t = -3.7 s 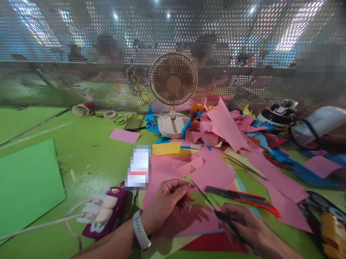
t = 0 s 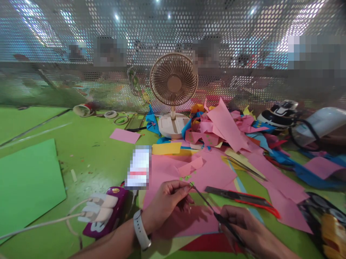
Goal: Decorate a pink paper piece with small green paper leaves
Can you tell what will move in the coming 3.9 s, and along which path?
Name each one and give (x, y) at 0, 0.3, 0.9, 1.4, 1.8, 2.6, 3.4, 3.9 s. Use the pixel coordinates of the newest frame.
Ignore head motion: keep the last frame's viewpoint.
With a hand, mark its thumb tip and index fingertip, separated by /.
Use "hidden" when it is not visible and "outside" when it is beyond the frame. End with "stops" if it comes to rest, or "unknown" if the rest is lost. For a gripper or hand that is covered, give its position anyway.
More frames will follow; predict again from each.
left hand: (191, 187)/(194, 191) (191, 186)/(193, 191) (189, 185)/(192, 188) (191, 188)/(193, 192) (191, 189)/(193, 192) (190, 187)/(192, 191) (190, 185)/(192, 191) (191, 188)/(194, 184)
right hand: (216, 222)/(225, 230) (216, 219)/(224, 227) (216, 224)/(224, 228) (218, 224)/(225, 230) (217, 224)/(223, 229) (218, 218)/(226, 224) stops

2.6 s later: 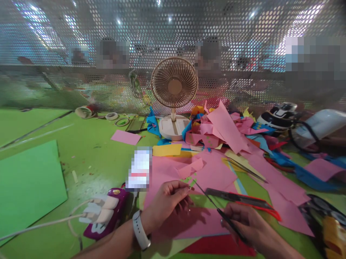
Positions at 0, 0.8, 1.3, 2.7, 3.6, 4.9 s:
left hand: (191, 188)/(193, 193) (190, 187)/(192, 192) (192, 189)/(194, 185) (190, 186)/(192, 192) stops
right hand: (218, 220)/(226, 226) (221, 218)/(224, 228) (219, 219)/(226, 230) (219, 220)/(225, 230) (216, 220)/(226, 229) (214, 223)/(222, 231)

